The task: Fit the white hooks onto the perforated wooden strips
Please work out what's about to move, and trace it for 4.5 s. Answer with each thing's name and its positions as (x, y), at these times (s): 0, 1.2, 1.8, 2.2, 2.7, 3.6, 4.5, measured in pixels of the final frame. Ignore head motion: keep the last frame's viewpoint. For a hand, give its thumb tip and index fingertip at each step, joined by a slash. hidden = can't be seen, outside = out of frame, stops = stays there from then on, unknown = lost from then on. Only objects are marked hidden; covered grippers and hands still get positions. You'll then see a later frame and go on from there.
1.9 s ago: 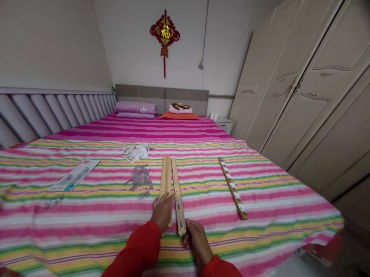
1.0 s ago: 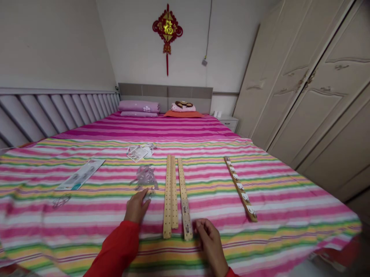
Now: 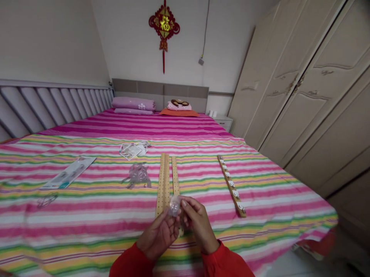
clear adhesive hook: (175, 205) (179, 211) (178, 196) (177, 191) stops
left hand: (170, 207)/(176, 209) (171, 222)/(177, 213) (176, 196)/(175, 191) (173, 193)/(174, 188) (168, 194)/(177, 190) (168, 198)/(177, 193) (168, 200)/(178, 194)
right hand: (183, 201)/(179, 199) (186, 207)/(185, 216) (183, 191)/(185, 195) (179, 184)/(181, 187) stops

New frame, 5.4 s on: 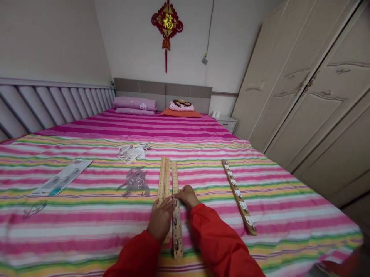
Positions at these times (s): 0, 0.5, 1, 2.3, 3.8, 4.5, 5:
clear adhesive hook: hidden hidden (144, 194) (172, 182) (176, 188) stops
left hand: (167, 212)/(179, 206) (167, 214)/(179, 207) (152, 204)/(158, 200) (168, 185)/(168, 183) (168, 190)/(174, 187) (168, 190)/(176, 185) (173, 189)/(176, 183)

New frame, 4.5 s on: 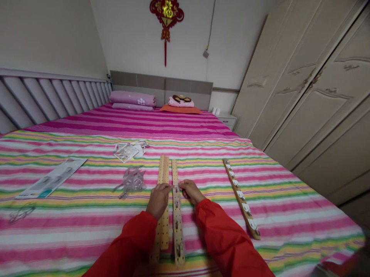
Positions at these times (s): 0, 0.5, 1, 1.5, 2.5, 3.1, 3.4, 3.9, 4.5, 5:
perforated wooden strip with clear hooks: (176, 203) (176, 203) (176, 203) (176, 203) (176, 203) (179, 221) (179, 220) (180, 218) (180, 218) (179, 222)
clear adhesive hook: (176, 189) (176, 189) (175, 189) (175, 189) (175, 190) (178, 211) stops
clear adhesive hook: hidden hidden hidden hidden hidden hidden hidden (129, 189) (133, 195) (159, 203)
left hand: (167, 192)/(176, 186) (172, 190)/(176, 184) (172, 190)/(176, 185) (171, 191)/(176, 185) (172, 190)/(174, 190) (173, 214)/(177, 218) (153, 202)/(158, 198) (131, 190)/(131, 194) (128, 198)/(125, 197) (156, 213)/(158, 207)
right hand: (179, 183)/(182, 187) (179, 184)/(182, 186) (178, 185)/(180, 185) (175, 189)/(173, 184) (177, 191)/(174, 190) (179, 213)/(176, 215) (182, 211)/(180, 214) (185, 209)/(182, 213) (187, 209)/(185, 212) (180, 219)/(179, 215)

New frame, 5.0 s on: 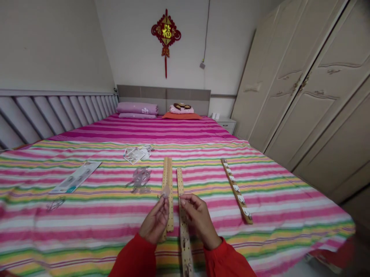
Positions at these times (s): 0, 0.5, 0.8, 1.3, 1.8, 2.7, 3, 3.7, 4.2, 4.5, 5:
clear adhesive hook: (165, 193) (182, 199) (183, 204) (182, 188) (181, 186) (181, 188) (180, 188) (180, 189) (180, 189) (181, 190) (181, 195)
left hand: (163, 201)/(164, 196) (181, 205)/(180, 203) (182, 205)/(181, 204) (181, 189)/(180, 186) (179, 187)/(180, 184) (179, 190)/(181, 182) (178, 189)/(182, 186) (178, 190)/(180, 185) (177, 190)/(179, 188) (178, 191)/(179, 195) (175, 194)/(178, 195)
right hand: (182, 200)/(181, 199) (187, 197)/(188, 201) (188, 201)/(190, 206) (185, 186)/(186, 187) (184, 183)/(185, 184) (183, 185)/(184, 185) (184, 186)/(182, 182) (183, 189)/(178, 185) (183, 189)/(182, 181) (182, 190)/(178, 189) (183, 194)/(180, 193)

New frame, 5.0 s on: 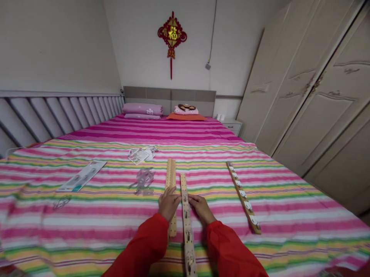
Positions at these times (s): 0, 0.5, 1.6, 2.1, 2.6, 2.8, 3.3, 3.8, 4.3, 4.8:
clear adhesive hook: hidden (144, 192) (164, 201) (179, 212) (185, 205) (183, 207) (184, 189) (184, 182) (184, 184) (183, 185)
left hand: (179, 197)/(182, 198) (146, 192)/(143, 188) (158, 203)/(157, 194) (172, 204)/(172, 198) (181, 209)/(179, 205) (183, 209)/(180, 206) (184, 190)/(181, 189) (184, 182)/(181, 182) (181, 184)/(181, 183) (180, 186)/(181, 184)
right hand: (187, 198)/(184, 196) (188, 199)/(187, 194) (185, 206)/(184, 199) (188, 213)/(185, 211) (188, 212)/(188, 214) (187, 212)/(187, 217) (188, 190)/(188, 193) (187, 183)/(189, 187) (187, 185)/(188, 188) (187, 187)/(188, 189)

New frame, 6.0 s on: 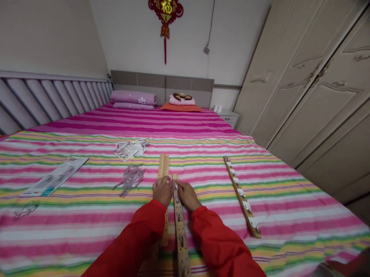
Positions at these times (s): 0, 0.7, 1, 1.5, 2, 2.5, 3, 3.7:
clear adhesive hook: hidden hidden hidden (131, 184) (148, 200) (167, 216) (174, 207) (175, 181)
right hand: (179, 186)/(175, 180) (179, 185)/(177, 180) (180, 185)/(179, 181) (184, 189)/(183, 187) (185, 195)/(184, 195) (173, 209)/(172, 205) (179, 202)/(181, 197) (178, 180)/(178, 179)

